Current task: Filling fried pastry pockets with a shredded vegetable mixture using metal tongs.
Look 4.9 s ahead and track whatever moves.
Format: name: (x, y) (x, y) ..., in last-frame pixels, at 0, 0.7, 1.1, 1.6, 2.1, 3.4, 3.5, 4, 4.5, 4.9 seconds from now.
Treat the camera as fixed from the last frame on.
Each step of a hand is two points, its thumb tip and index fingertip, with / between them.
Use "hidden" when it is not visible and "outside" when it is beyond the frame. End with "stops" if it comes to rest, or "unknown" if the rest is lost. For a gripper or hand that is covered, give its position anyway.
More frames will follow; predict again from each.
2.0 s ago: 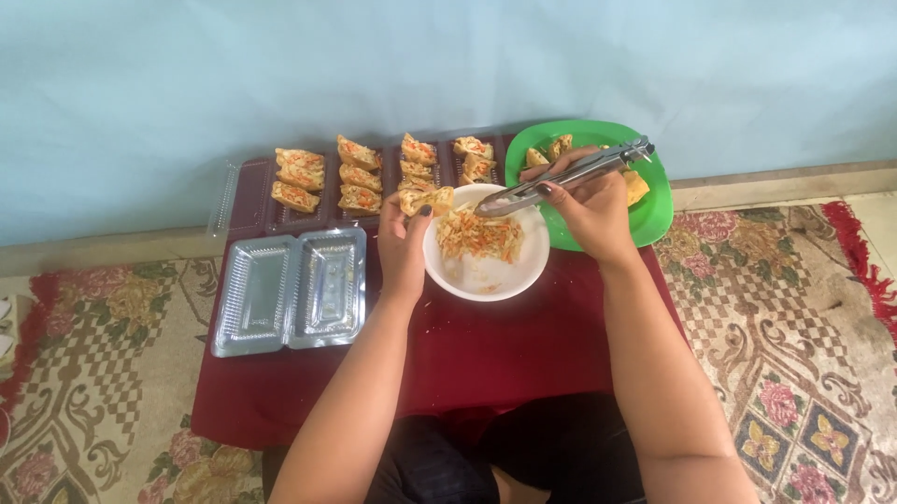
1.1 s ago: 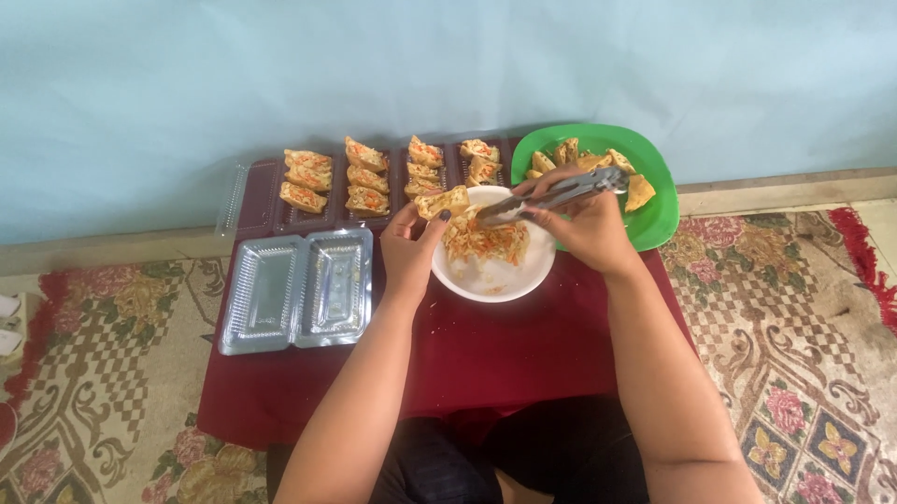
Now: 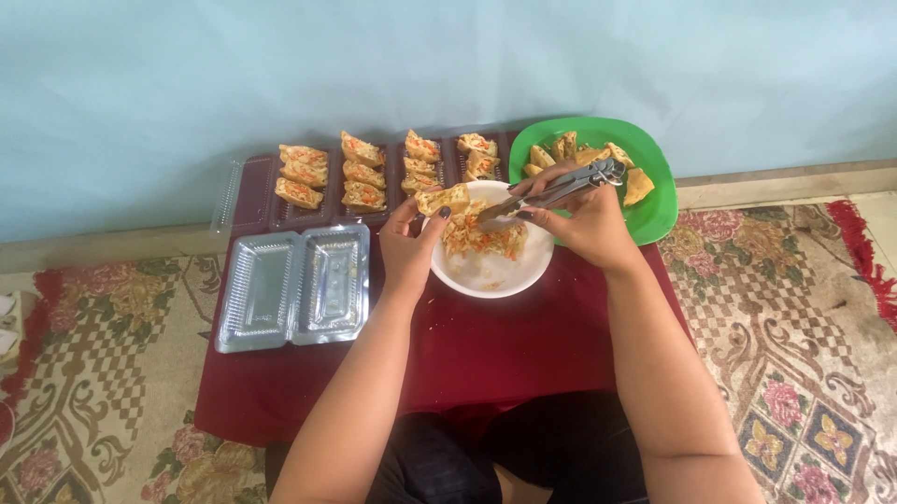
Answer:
metal tongs: (554, 190) (549, 187) (581, 160) (563, 174) (566, 173) (555, 191) (556, 200) (526, 207) (553, 187) (587, 176)
fried pastry pocket: (442, 199) (443, 199) (449, 201) (459, 208) (463, 211) (449, 203) stops
left hand: (448, 215)/(435, 196) (450, 221)/(436, 201) (462, 220)/(443, 198) (467, 233)/(449, 207) (470, 235)/(451, 210) (455, 218)/(442, 204) stops
right hand: (518, 213)/(533, 195) (519, 199)/(531, 190) (578, 153)/(594, 148) (564, 172)/(578, 159) (559, 177)/(572, 162) (527, 221)/(532, 205) (533, 224)/(536, 208) (494, 235)/(499, 211) (527, 208)/(535, 195) (549, 183)/(569, 173)

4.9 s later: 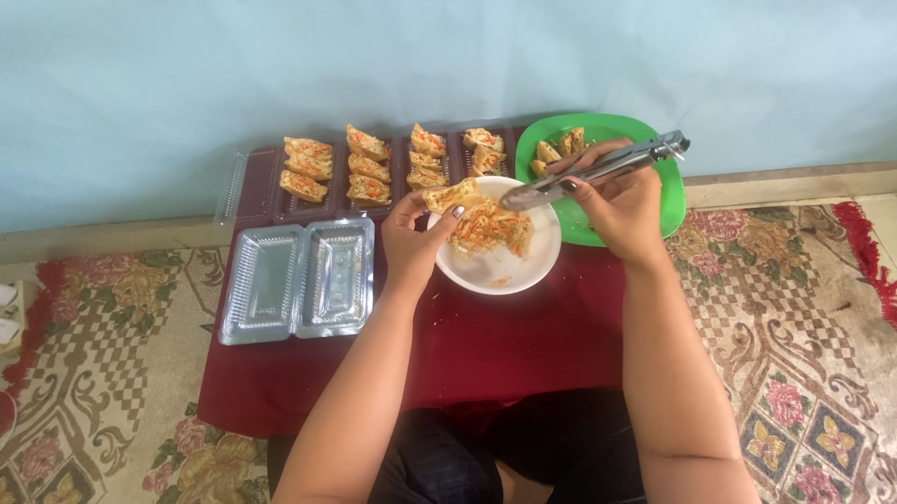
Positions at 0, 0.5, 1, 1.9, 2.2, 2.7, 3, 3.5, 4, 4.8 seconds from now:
metal tongs: (594, 171) (593, 175) (577, 178) (569, 179) (550, 188) (550, 188) (553, 185) (591, 163) (601, 158) (579, 167)
right hand: (556, 178)/(576, 168) (555, 187)/(574, 173) (543, 193)/(558, 177) (538, 187)/(550, 178) (524, 202)/(534, 189) (521, 203)/(531, 192) (526, 200)/(537, 188) (579, 159)/(592, 156) (608, 154)/(618, 149) (586, 165)/(596, 152)

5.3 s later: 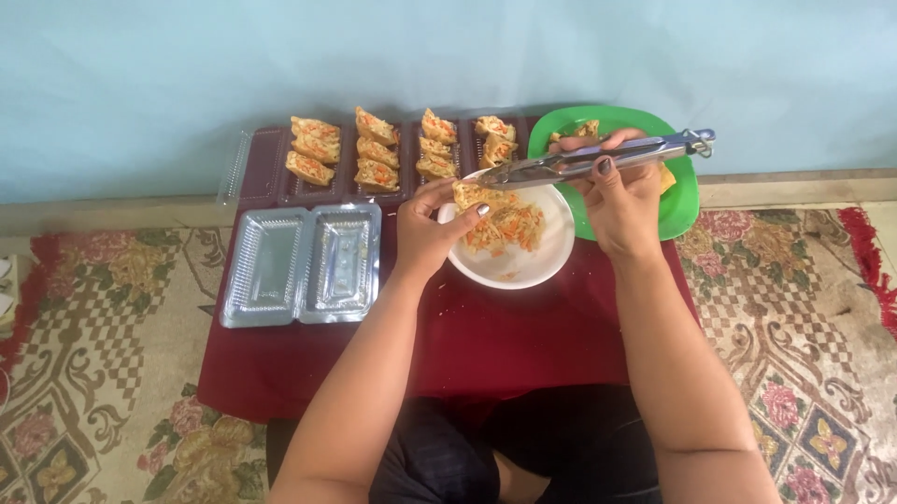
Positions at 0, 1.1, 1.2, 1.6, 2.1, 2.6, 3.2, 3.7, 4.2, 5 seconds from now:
metal tongs: (594, 160) (602, 159) (599, 160) (589, 169) (607, 160) (577, 175) (559, 190) (582, 173) stops
fried pastry pocket: (475, 195) (475, 195) (475, 197) (478, 202) (457, 184) (447, 189) (454, 185) (455, 183) (457, 181) (464, 185)
left hand: (484, 217)/(466, 191) (486, 217)/(470, 191) (485, 216)/(469, 192) (489, 218)/(472, 197) (466, 194)/(450, 170) (456, 190)/(456, 176) (473, 199)/(450, 183) (471, 204)/(453, 174) (462, 209)/(449, 168) (469, 210)/(452, 164)
right hand: (605, 158)/(611, 147) (613, 153)/(618, 145) (608, 156)/(614, 147) (596, 162)/(604, 152) (590, 157)/(606, 148) (556, 177)/(570, 164) (528, 201)/(547, 185) (553, 179)/(572, 166) (559, 171)/(576, 162) (551, 177)/(570, 167)

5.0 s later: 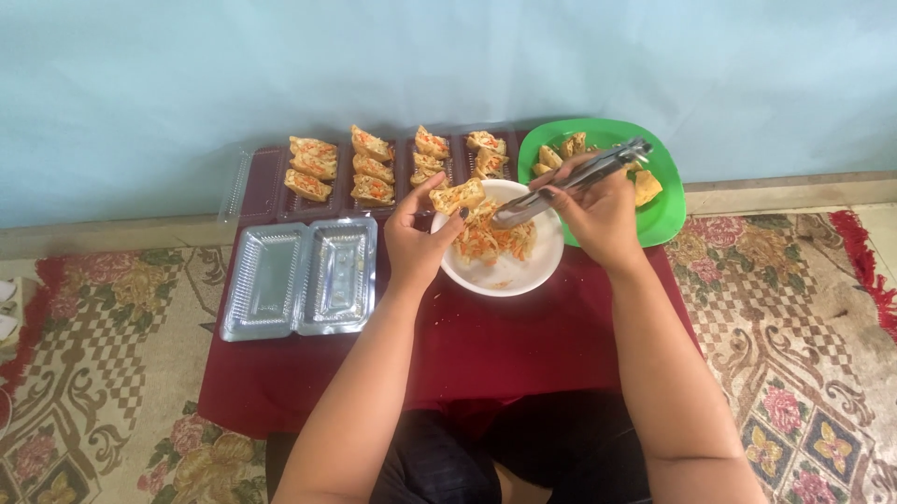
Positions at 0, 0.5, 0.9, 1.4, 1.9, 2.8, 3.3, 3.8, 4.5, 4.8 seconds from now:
metal tongs: (573, 181) (567, 186) (571, 185) (576, 183) (561, 187) (561, 185) (555, 189) (533, 178) (553, 174) (572, 166)
right hand: (541, 187)/(560, 176) (534, 191)/(549, 182) (540, 190)/(556, 180) (546, 189)/(560, 181) (531, 200)/(543, 192) (529, 200)/(539, 191) (526, 200)/(537, 190) (516, 198)/(515, 179) (526, 179)/(535, 172) (552, 168)/(559, 159)

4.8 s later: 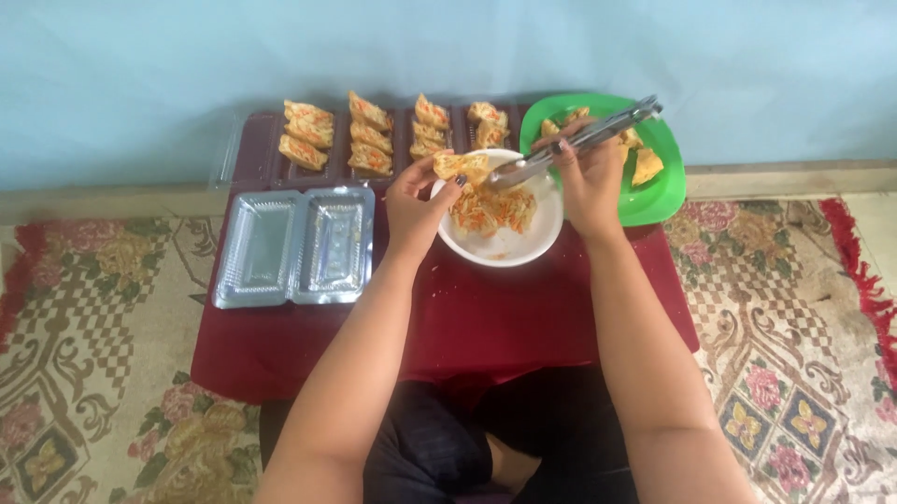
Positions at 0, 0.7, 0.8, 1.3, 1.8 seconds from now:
metal tongs: (575, 143) (597, 138) (600, 142) (581, 146) (592, 139)
fried pastry pocket: (461, 167) (470, 173) (473, 179) stops
left hand: (463, 187)/(448, 159) (470, 197)/(455, 167) (470, 198)/(456, 168) (481, 210)/(466, 178) (471, 207)/(461, 174)
right hand: (554, 144)/(562, 136) (595, 131)/(598, 124) (600, 131)/(603, 123) (589, 137)/(588, 127) (599, 134)/(602, 125)

